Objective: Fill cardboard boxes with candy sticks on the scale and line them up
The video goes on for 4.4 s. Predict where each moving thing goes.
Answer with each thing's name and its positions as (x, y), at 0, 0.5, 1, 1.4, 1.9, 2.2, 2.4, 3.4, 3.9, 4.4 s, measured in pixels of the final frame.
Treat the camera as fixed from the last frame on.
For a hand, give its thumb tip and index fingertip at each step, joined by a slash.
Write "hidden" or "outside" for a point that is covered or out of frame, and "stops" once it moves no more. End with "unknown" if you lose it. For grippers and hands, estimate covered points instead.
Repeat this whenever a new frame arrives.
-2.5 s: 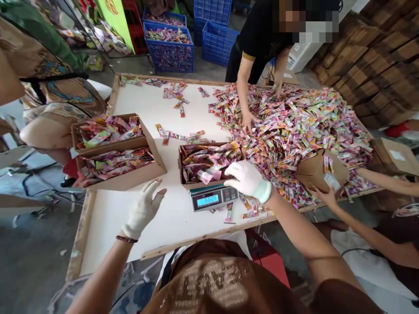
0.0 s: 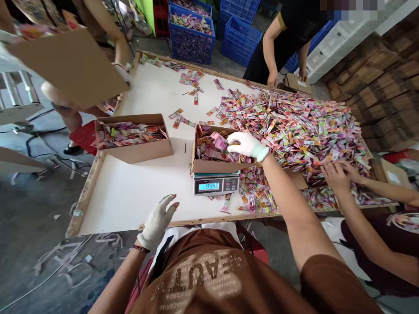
open cardboard box: (219, 149) (219, 149) (219, 149) (219, 149) (219, 149) (219, 149) (219, 149) (219, 149) (214, 149) (134, 167)
open cardboard box: (300, 179) (300, 179) (300, 179) (300, 179) (300, 179) (300, 179) (300, 179) (287, 189) (296, 186) (236, 141)
pink candy stick packets: (221, 141) (278, 148) hidden hidden hidden hidden hidden hidden hidden hidden
small bunch of candy sticks: hidden hidden hidden (238, 140) (266, 134) (269, 150) (269, 151) hidden hidden hidden
left hand: (177, 204)/(177, 198) (184, 149)/(185, 141) (233, 161)/(229, 156) (222, 166)/(222, 167) (236, 154)/(238, 147) (261, 146)/(261, 145) (256, 143)/(255, 146) (245, 140)/(239, 138) (222, 167)/(220, 168) (145, 185)/(153, 187)
right hand: (227, 149)/(230, 147) (282, 156)/(288, 157) (273, 159)/(278, 147) (239, 139)/(241, 134) (276, 135)/(278, 136) (279, 152)/(280, 150) (286, 155)/(287, 154) (283, 195)/(285, 193) (301, 193)/(304, 193) (240, 161)/(238, 159)

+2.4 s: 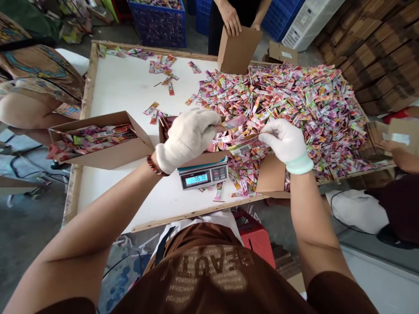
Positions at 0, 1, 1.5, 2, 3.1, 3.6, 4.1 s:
open cardboard box: (193, 141) (193, 141) (193, 141) (108, 173) (104, 131) stops
open cardboard box: (272, 174) (276, 171) (283, 167) (207, 129) (195, 131) (198, 130) (198, 130)
left hand: (218, 128)/(219, 132) (206, 127)/(204, 125) (199, 159)/(198, 161) (111, 193)/(124, 193) (126, 171)/(119, 161) (184, 211)/(183, 208) (207, 209)/(207, 206)
right hand: (259, 136)/(261, 135) (272, 177)/(276, 174) (289, 173)/(292, 172) (218, 150)/(216, 148) (198, 131)/(203, 117) (230, 165)/(230, 169) (227, 178)/(228, 175)

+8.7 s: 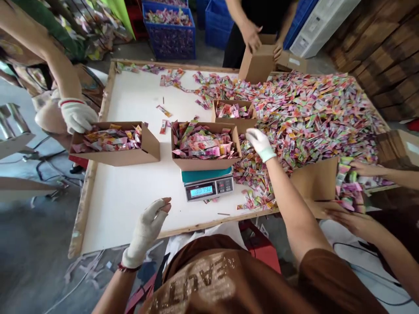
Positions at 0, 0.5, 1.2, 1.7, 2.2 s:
bunch of pink and green candy sticks: hidden (248, 164) (267, 129) (248, 137) (275, 155)
left hand: (170, 206)/(170, 201) (180, 197)/(180, 194) (228, 160)/(225, 133) (221, 138)/(217, 130) (188, 130)/(183, 133)
right hand: (241, 137)/(242, 133) (241, 165)/(243, 165) (259, 124)/(264, 133) (235, 127)/(240, 132) (265, 161)/(272, 166)

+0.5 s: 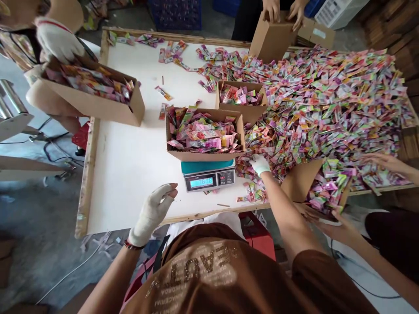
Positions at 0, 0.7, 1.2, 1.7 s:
bunch of pink and green candy sticks: (252, 157) (282, 123) (257, 133) (285, 150)
left hand: (176, 192)/(177, 187) (229, 159)/(227, 126) (222, 132)/(218, 121) (181, 119)/(176, 123)
right hand: (244, 158)/(246, 158) (272, 117)/(276, 128) (240, 119)/(247, 125) (272, 157)/(279, 163)

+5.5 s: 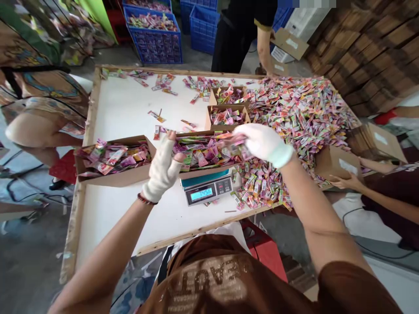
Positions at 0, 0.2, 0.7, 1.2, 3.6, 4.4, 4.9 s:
handful of candy sticks: (230, 142) (196, 153) hidden hidden hidden hidden hidden
left hand: (183, 159)/(175, 135) (198, 159)/(188, 136) (169, 166)/(162, 142) (164, 197)/(165, 192) (172, 227)/(166, 220) (217, 161)/(214, 160) (210, 172)/(209, 161)
right hand: (244, 139)/(232, 139) (207, 154)/(202, 151) (246, 149)/(244, 142) (254, 180)/(258, 179) unknown

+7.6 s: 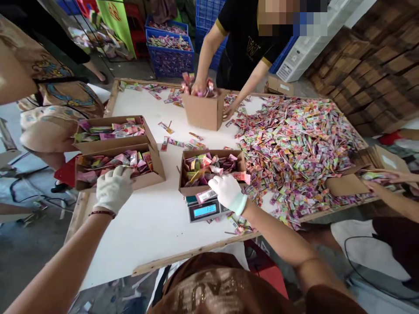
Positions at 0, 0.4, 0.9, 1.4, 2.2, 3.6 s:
open cardboard box: (119, 168) (123, 177) stops
few candy stick packets: hidden hidden (242, 165) (199, 174) hidden hidden
left hand: (146, 177)/(147, 173) (167, 207)/(165, 196) (166, 219)/(166, 210) (175, 221)/(173, 211) (177, 224)/(176, 216) (181, 181)/(181, 169)
right hand: (217, 185)/(213, 187) (256, 184)/(248, 180) (236, 167)/(233, 167) (208, 176)/(197, 169) (272, 164)/(281, 141) (290, 158)/(287, 159)

